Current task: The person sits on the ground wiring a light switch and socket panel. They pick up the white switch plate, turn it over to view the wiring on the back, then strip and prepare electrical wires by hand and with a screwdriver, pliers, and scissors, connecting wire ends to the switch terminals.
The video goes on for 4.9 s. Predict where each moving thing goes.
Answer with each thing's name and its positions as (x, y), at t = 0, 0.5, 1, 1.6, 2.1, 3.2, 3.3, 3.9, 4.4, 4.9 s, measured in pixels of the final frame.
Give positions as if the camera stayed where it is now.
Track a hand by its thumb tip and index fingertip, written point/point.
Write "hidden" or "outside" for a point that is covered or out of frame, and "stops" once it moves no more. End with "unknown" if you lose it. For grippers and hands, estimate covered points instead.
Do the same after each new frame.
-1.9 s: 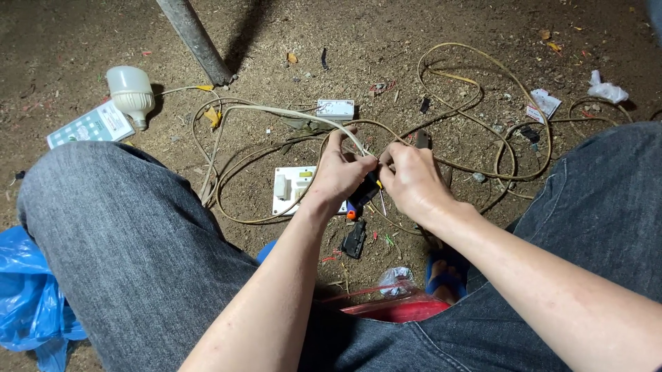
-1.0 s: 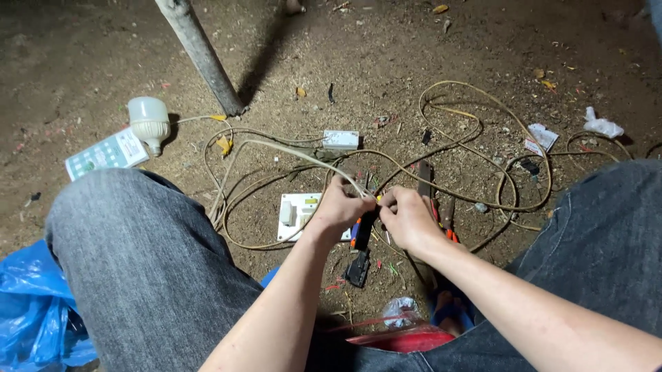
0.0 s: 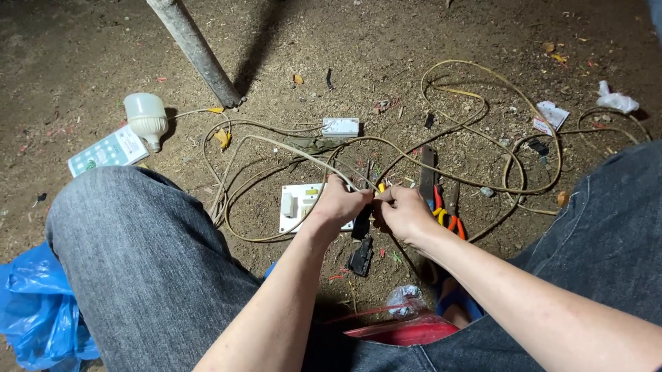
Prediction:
black electrical tape roll: (362, 218) (364, 209) (367, 202) (380, 192) (370, 194) (367, 192) (366, 193) (364, 196) (361, 198) (361, 201)
spliced beige electrical cable: (371, 193) (369, 191) (369, 182) (385, 169) (383, 169) (399, 166) (399, 167) (405, 167) (422, 158) (411, 160)
left hand: (372, 197)/(353, 188) (368, 193)/(352, 174) (366, 186)/(355, 170) (382, 200)/(372, 185) (371, 205)/(372, 199) (378, 194)/(372, 204) (380, 196)/(369, 207) (378, 201)/(365, 210) (382, 188)/(367, 207) (374, 194)/(368, 211)
right hand: (384, 206)/(377, 202) (378, 194)/(379, 194) (378, 192)/(373, 196) (398, 169)/(395, 175) (399, 168)/(395, 174) (411, 169)/(410, 173) (411, 170)/(409, 174) (418, 167)/(416, 172) (439, 161)/(435, 162) (424, 160)/(422, 163)

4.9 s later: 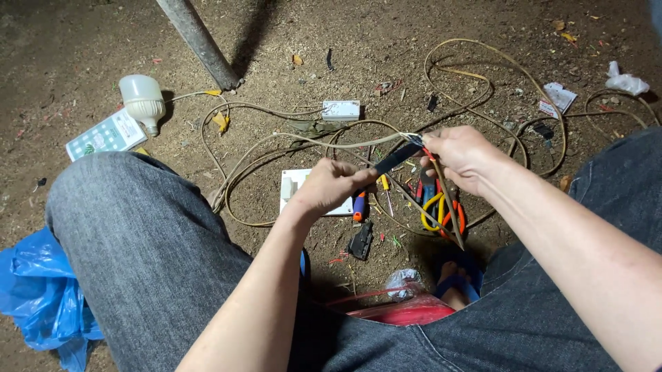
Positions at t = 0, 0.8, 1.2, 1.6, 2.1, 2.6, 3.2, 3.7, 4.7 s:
black electrical tape roll: (362, 182) (348, 203) (347, 217) (350, 222) (355, 226) (351, 226) (348, 231) (337, 230) (338, 222)
spliced beige electrical cable: (415, 138) (401, 137) (395, 155) (391, 162) (393, 166) (393, 168) (348, 208) (355, 208) (354, 200)
yellow and orange handled scissors: (444, 200) (444, 200) (444, 200) (444, 200) (444, 200) (444, 200) (444, 200) (441, 210) (503, 199)
left hand: (375, 174)/(369, 192) (362, 189)/(352, 198) (364, 200)/(352, 207) (362, 203)/(363, 210) (366, 209)/(367, 218) (365, 204)/(359, 221) (358, 207)/(360, 217) (348, 204)/(354, 218) (335, 197)/(345, 202)
right hand: (428, 138)/(426, 141) (413, 134)/(413, 136) (407, 152)/(405, 157) (402, 159)/(398, 163) (401, 162)/(405, 167) (404, 163)/(406, 168) (447, 208)/(445, 213) (429, 236)/(432, 246) (491, 201)/(493, 204)

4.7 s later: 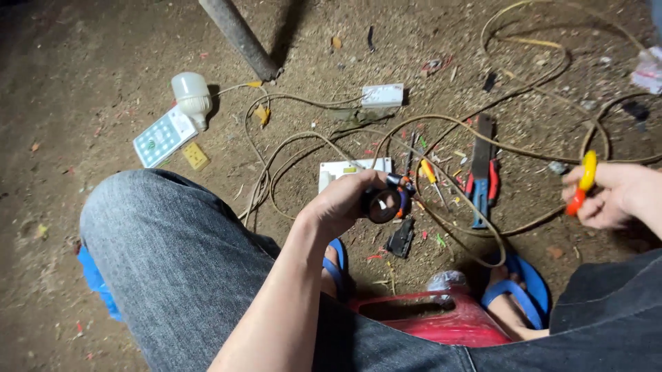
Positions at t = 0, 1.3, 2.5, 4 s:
black electrical tape roll: (382, 205) (380, 219) (368, 217) (361, 231)
spliced beige electrical cable: (399, 182) (401, 201) (387, 204) (405, 209)
yellow and orange handled scissors: (584, 181) (470, 252) (473, 210) (564, 181)
left hand: (379, 179)/(389, 184) (378, 203)/(402, 195) (366, 187)/(371, 192) (367, 203)/(365, 215)
right hand: (568, 183)/(571, 186) (457, 256)/(485, 262) (486, 239)/(472, 229) (415, 209)/(412, 223)

